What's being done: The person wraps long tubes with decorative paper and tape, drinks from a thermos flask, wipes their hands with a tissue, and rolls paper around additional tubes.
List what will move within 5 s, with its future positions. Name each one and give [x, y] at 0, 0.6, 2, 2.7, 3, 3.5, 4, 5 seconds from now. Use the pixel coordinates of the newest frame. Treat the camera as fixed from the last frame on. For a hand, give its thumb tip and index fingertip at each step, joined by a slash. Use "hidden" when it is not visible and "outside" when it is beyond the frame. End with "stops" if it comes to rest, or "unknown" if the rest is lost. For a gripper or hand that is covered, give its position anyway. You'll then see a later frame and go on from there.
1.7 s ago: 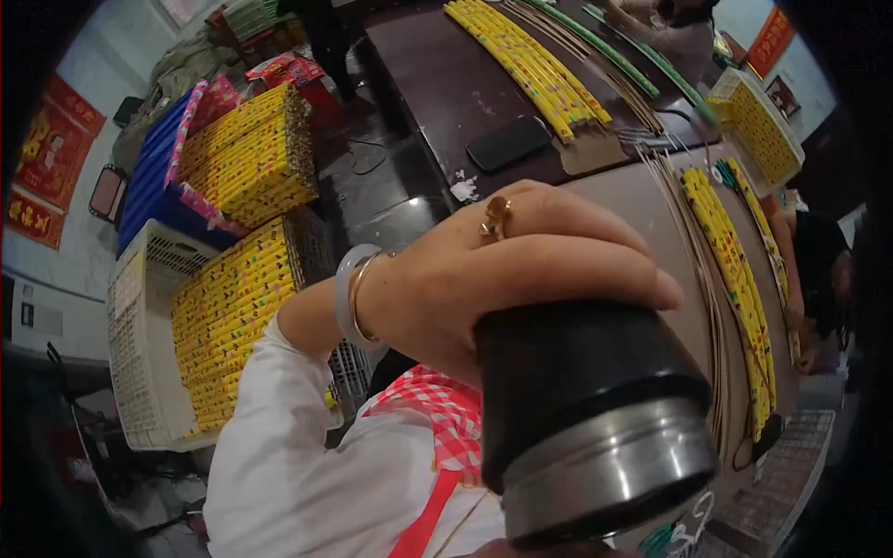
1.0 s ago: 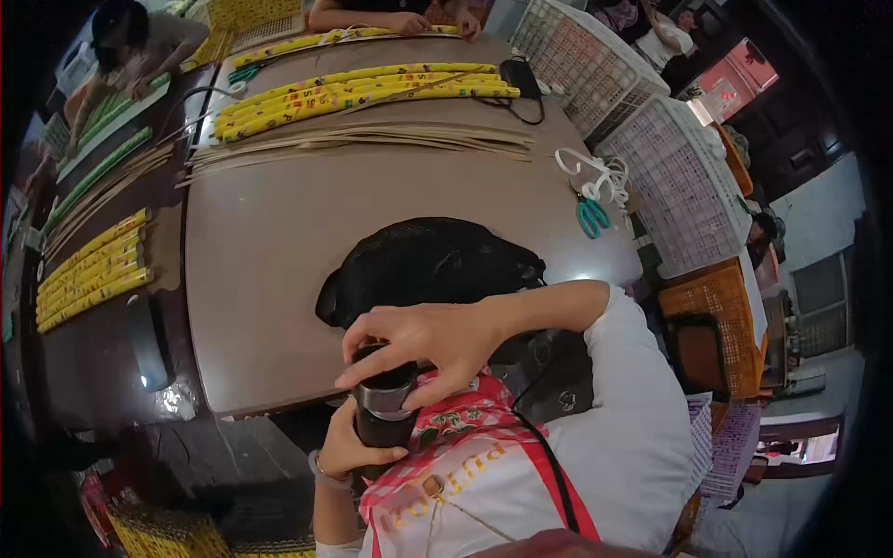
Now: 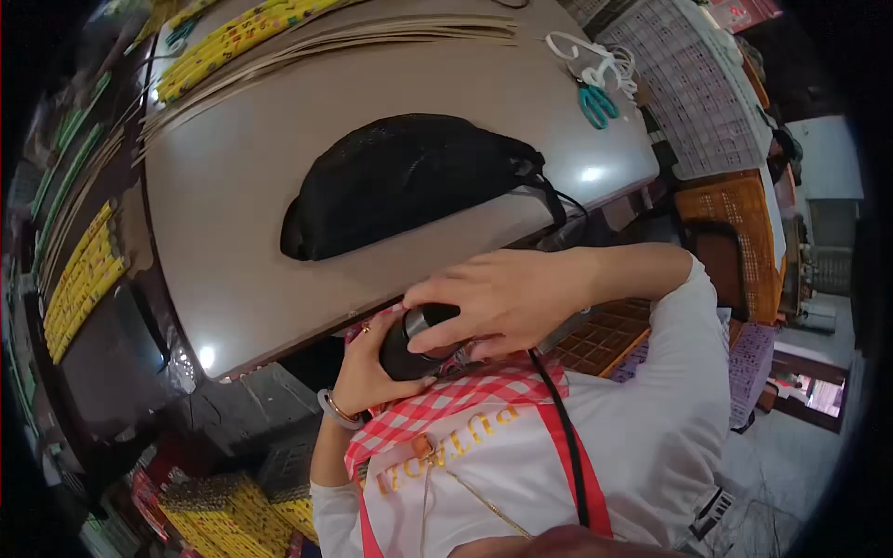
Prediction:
black steel thermos flask: [403, 356] [638, 253] hidden hidden hidden hidden hidden hidden
black and silver thermos lid: [434, 326] [686, 249] hidden hidden hidden hidden hidden hidden
white tissue: hidden hidden hidden hidden hidden [272, 385] [269, 390] [246, 369]
left hand: [431, 381]/[410, 312] [619, 276]/[662, 219] [398, 370]/[395, 356] [431, 337]/[418, 330] [414, 336]/[409, 333] [250, 401]/[252, 384] [243, 407]/[244, 392] [234, 426]/[233, 404]
right hand: [466, 366]/[407, 319] [678, 271]/[689, 234] [638, 136]/[642, 133] [670, 142]/[675, 150] [644, 163]/[651, 141] [312, 375]/[282, 361] [280, 387]/[255, 359] [268, 322]/[257, 325]

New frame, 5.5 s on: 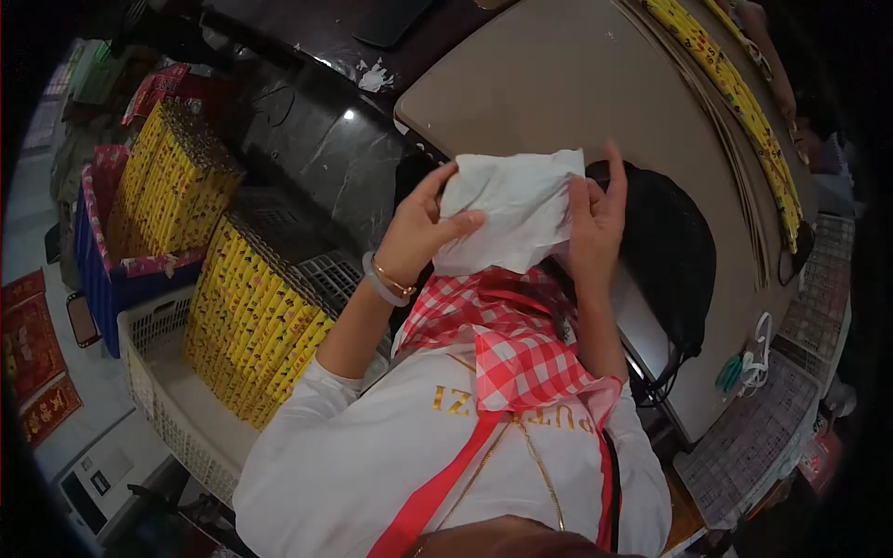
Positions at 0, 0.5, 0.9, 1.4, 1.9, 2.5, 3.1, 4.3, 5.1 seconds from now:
white tissue: [509, 209] [485, 219] hidden hidden hidden [605, 516] [739, 441] [553, 350] [718, 495]
left hand: [480, 217]/[465, 166] [426, 227]/[431, 185] [481, 363]/[447, 323] [528, 358]/[467, 332] [554, 377]/[453, 360] [596, 393]/[583, 360] [604, 389]/[678, 424] [451, 327]/[491, 285] [456, 346]/[463, 317]
right hand: [579, 180]/[577, 159] [538, 237]/[534, 204] [713, 547]/[673, 495] outside [523, 426]/[579, 416] [530, 476]/[560, 455] [528, 382]/[552, 357] [489, 382]/[505, 338] [272, 317]/[258, 294]

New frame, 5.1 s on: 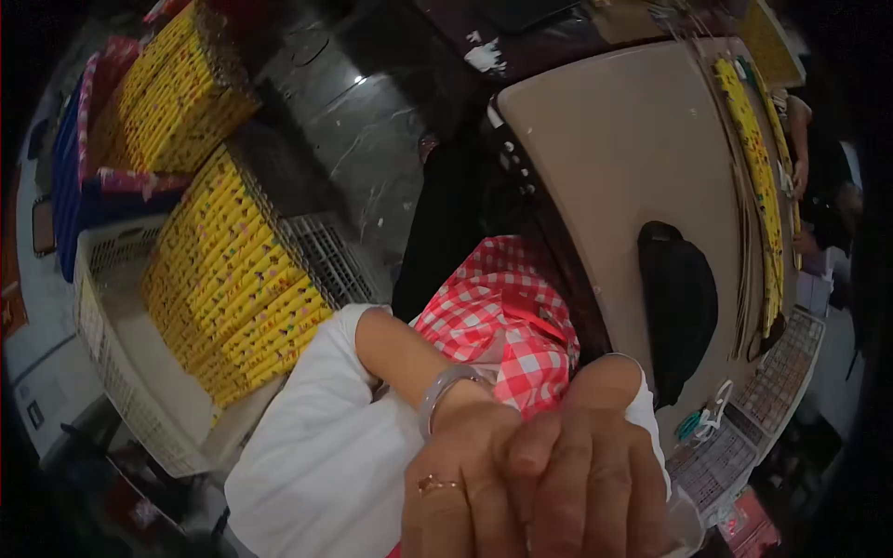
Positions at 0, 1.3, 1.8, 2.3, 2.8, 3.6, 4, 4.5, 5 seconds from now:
white tissue: [682, 522] [317, 410] [317, 410] hidden hidden hidden hidden hidden hidden
long tube with yellow patterned wrapping paper: hidden [248, 330] [314, 268] [653, 110] [717, 286] [686, 298] [689, 300] [694, 290] [705, 273]
white tape roll: hidden hidden hidden hidden hidden hidden hidden [731, 449] [736, 349]
left hand: [579, 380]/[619, 361] [261, 314]/[267, 313] [311, 289]/[321, 258] [740, 328]/[743, 304] [722, 293]/[735, 294] [683, 206]/[699, 206] [684, 210]/[701, 210] [686, 214]/[702, 210] [699, 220]/[722, 217]
right hand: [451, 340]/[564, 338] [520, 292]/[524, 285] [566, 358]/[560, 342] [723, 279]/[744, 250] [728, 346]/[739, 343] [725, 401]/[724, 401] [709, 428]/[699, 434] [728, 460]/[729, 452] [743, 365]/[738, 355]

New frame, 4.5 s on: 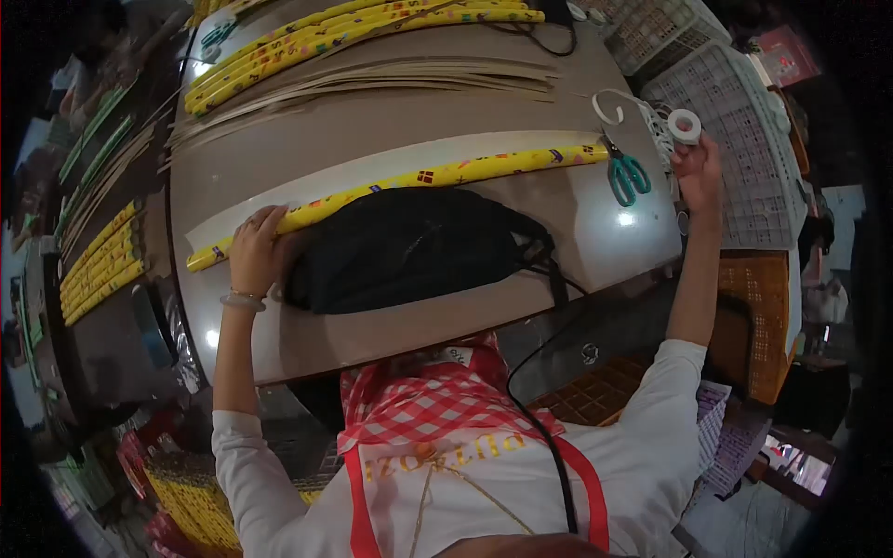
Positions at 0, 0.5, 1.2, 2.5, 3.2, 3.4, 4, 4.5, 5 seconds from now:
long tube with yellow patterned wrapping paper: [412, 179] [365, 193] [318, 207] [318, 207] [328, 216] [327, 218] [328, 218] [330, 218] [336, 216]
white tape roll: [684, 126] [452, 173] [253, 359] [259, 278] [251, 201] stops
left hand: [286, 235]/[283, 209] [276, 241]/[268, 211] [239, 383]/[231, 351] [185, 313]/[188, 304] [189, 242]/[189, 244] [190, 240]/[190, 241] stops
right hand: [699, 135]/[687, 130] [483, 159]/[466, 167] [279, 362]/[268, 339] [251, 279]/[285, 283] [229, 211]/[261, 205] [224, 209]/[257, 205] [224, 207]/[257, 204] [224, 207]/[257, 205] [233, 203]/[264, 193]

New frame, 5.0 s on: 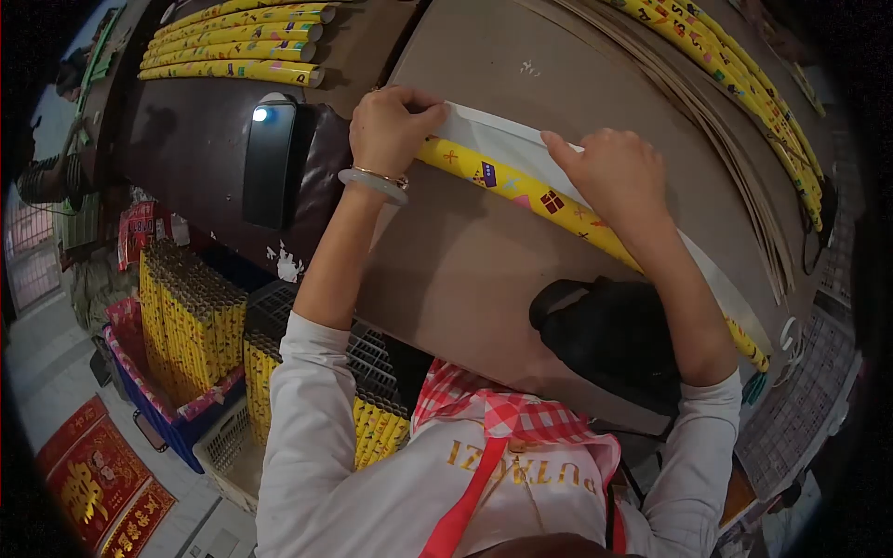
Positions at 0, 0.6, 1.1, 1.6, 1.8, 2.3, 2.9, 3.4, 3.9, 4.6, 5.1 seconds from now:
white tape roll: [576, 149] [562, 149] hidden hidden hidden hidden hidden hidden hidden [670, 236] [681, 237]
left hand: [442, 108]/[427, 105] [438, 109]/[431, 108] [439, 109]/[432, 109] [445, 107]/[440, 100] [476, 122]/[484, 116] [488, 139]/[499, 141] [481, 139]/[505, 133] [485, 134]/[507, 141] [482, 126]/[519, 139] [483, 119]/[524, 144] [483, 123]/[522, 136]
right hand: [555, 141]/[590, 164] [554, 144]/[581, 159] [556, 144]/[578, 160] [557, 143]/[574, 159] [554, 143]/[571, 157] [556, 144]/[570, 154] [560, 145]/[570, 153] [551, 142]/[570, 151] [584, 164]/[598, 198] [659, 225]/[661, 244] [668, 225]/[672, 235]

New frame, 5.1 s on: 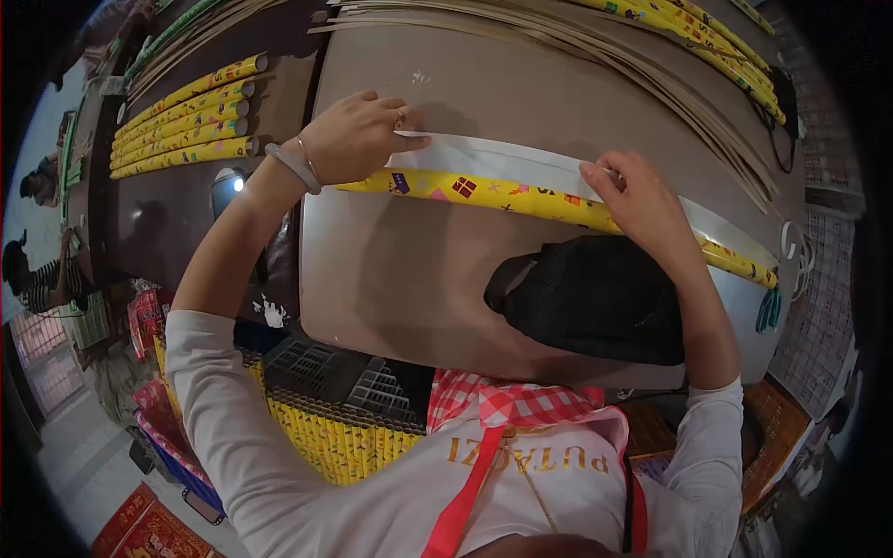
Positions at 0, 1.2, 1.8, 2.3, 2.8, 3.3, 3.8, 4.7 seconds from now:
long tube with yellow patterned wrapping paper: [561, 208] [562, 206] [561, 206] [566, 207] [585, 212] [599, 213] [605, 212] [655, 212]
left hand: [387, 142]/[425, 140] [397, 146]/[455, 146] [394, 150]/[445, 143] [408, 146]/[440, 144] [449, 127]/[477, 133] [462, 157]/[494, 155] [494, 146]/[517, 148] [509, 164]/[530, 168]
right hand: [589, 169]/[606, 178] [593, 173]/[621, 177] [591, 171]/[618, 175] [591, 172]/[614, 170] [588, 171]/[609, 166] [594, 172]/[609, 167] [594, 170]/[602, 163] [573, 172]/[575, 151]

